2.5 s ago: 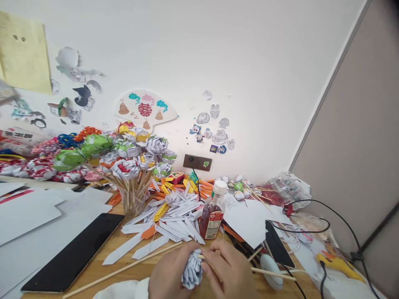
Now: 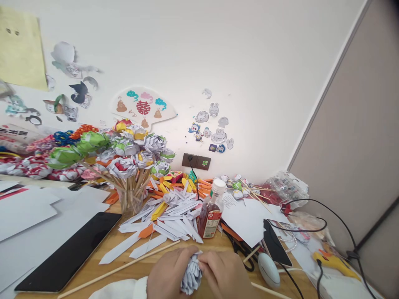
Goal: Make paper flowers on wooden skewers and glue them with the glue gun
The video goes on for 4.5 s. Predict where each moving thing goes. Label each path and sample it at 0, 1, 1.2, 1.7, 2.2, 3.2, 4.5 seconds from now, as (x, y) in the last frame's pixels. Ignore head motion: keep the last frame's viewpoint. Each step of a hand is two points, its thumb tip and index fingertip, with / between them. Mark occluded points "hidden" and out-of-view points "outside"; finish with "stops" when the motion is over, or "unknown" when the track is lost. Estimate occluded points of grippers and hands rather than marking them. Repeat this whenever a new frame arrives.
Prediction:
white paper flower: (191, 273) (192, 273) (191, 265) (191, 258) (192, 264) (191, 266) (193, 267)
wooden skewer: (251, 283) (241, 286) (239, 278) (242, 274) (241, 280) stops
left hand: (189, 272)/(198, 253) (190, 273)/(199, 253) (183, 274)/(197, 247) (190, 269)/(193, 240) (180, 274)/(193, 244) (182, 274)/(192, 246) (183, 276)/(193, 247)
right hand: (203, 264)/(199, 266) (202, 257)/(201, 264) (209, 252)/(202, 250) (209, 252)/(203, 252) (208, 257)/(207, 266) (209, 266)/(201, 257) (209, 265)/(208, 259)

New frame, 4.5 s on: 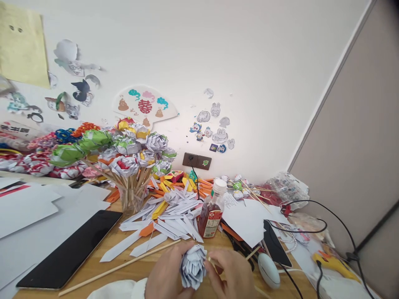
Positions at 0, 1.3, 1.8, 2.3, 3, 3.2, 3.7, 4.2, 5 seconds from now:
wooden skewer: (243, 280) (242, 279) (243, 278) (243, 279) (243, 279) (239, 279) (233, 274) stops
left hand: (183, 275)/(194, 246) (184, 270)/(191, 244) (182, 271)/(191, 242) (182, 272)/(191, 243) (182, 272)/(191, 242) (185, 274)/(192, 244) (195, 284)/(196, 251) (194, 280)/(198, 250) (192, 290)/(198, 254)
right hand: (210, 264)/(209, 259) (211, 264)/(205, 263) (210, 263)/(204, 255) (210, 262)/(204, 257) (209, 261)/(205, 258) (207, 262)/(205, 257) (203, 269)/(203, 258) (200, 273)/(202, 255) (203, 268)/(203, 259)

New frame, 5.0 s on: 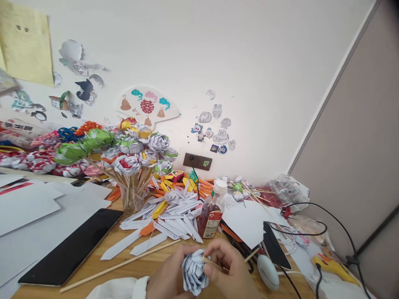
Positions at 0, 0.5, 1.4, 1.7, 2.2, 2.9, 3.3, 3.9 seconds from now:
white paper flower: (195, 272) (195, 267) (189, 258) (190, 259) (189, 256) (189, 257) stops
wooden skewer: (231, 273) (230, 274) (237, 280) (237, 281) (243, 275) (241, 276) (239, 275) (247, 269)
left hand: (191, 290)/(198, 255) (191, 286)/(198, 248) (191, 265)/(190, 242) (189, 267)/(193, 244) (188, 262)/(190, 240) (191, 263)/(190, 240) (191, 266)/(191, 241) (188, 266)/(191, 242)
right hand: (203, 268)/(203, 259) (204, 261)/(203, 256) (198, 267)/(194, 257) (200, 263)/(194, 261) (204, 264)/(192, 261) (206, 260)/(199, 250) (203, 263)/(196, 254) (203, 261)/(198, 264)

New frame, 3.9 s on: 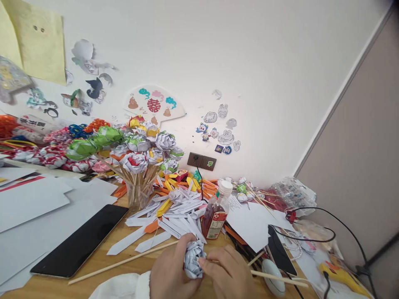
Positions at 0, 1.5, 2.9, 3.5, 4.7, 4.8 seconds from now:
white paper flower: (195, 259) (201, 276) (189, 238) (188, 232) (191, 231) (190, 230)
wooden skewer: (254, 272) (260, 271) (247, 268) (243, 265) (235, 259) (234, 257)
left hand: (192, 265)/(196, 241) (194, 288)/(211, 259) (190, 250)/(193, 226) (196, 242)/(192, 219) (198, 236)/(194, 216) (197, 236)/(193, 216)
right hand: (209, 262)/(202, 264) (214, 269)/(208, 269) (219, 244)/(209, 240) (215, 238)/(206, 232) (206, 232)/(198, 225) (206, 232)/(198, 227)

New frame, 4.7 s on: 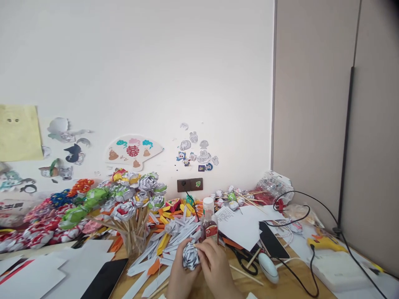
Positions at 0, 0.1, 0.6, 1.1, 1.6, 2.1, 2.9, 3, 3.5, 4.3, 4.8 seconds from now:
white paper flower: (191, 257) (190, 256) (191, 258) (192, 260) (194, 261) (196, 262) (197, 270) stops
wooden skewer: (230, 266) (229, 264) (233, 273) (235, 276) (235, 270) (235, 265) (239, 271) (240, 271) (240, 279) (240, 276) (240, 273)
right hand: (201, 252)/(193, 249) (201, 251)/(193, 250) (203, 251)/(196, 248) (203, 251)/(198, 255) (204, 253)/(198, 255) (210, 251)/(202, 250) (206, 258)/(201, 259) (205, 257)/(202, 261) (206, 256)/(202, 258) (205, 256)/(204, 260) (207, 254)/(203, 250)

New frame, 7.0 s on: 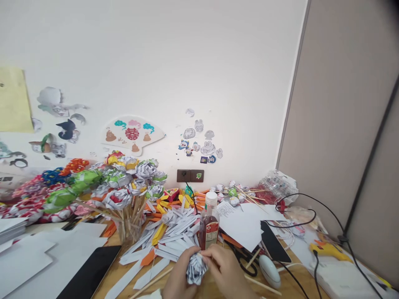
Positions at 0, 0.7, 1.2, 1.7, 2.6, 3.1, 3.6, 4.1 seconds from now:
white paper flower: (196, 268) (196, 264) (194, 262) (198, 266) (198, 273) (198, 265) (193, 262) (196, 260)
wooden skewer: (243, 276) (243, 273) (234, 277) (242, 270) (246, 275) (238, 280) (233, 278) (238, 273)
left hand: (193, 277)/(200, 250) (192, 277)/(196, 246) (197, 269)/(194, 245) (195, 281)/(201, 250) (199, 280)/(204, 260) (194, 281)/(199, 250) (194, 270)/(189, 246) (194, 269)/(194, 244)
right hand: (204, 257)/(200, 260) (208, 251)/(202, 249) (209, 254)/(201, 251) (206, 251)/(202, 254) (205, 258)/(201, 263) (206, 251)/(202, 256) (206, 253)/(200, 252) (211, 246)/(207, 246)

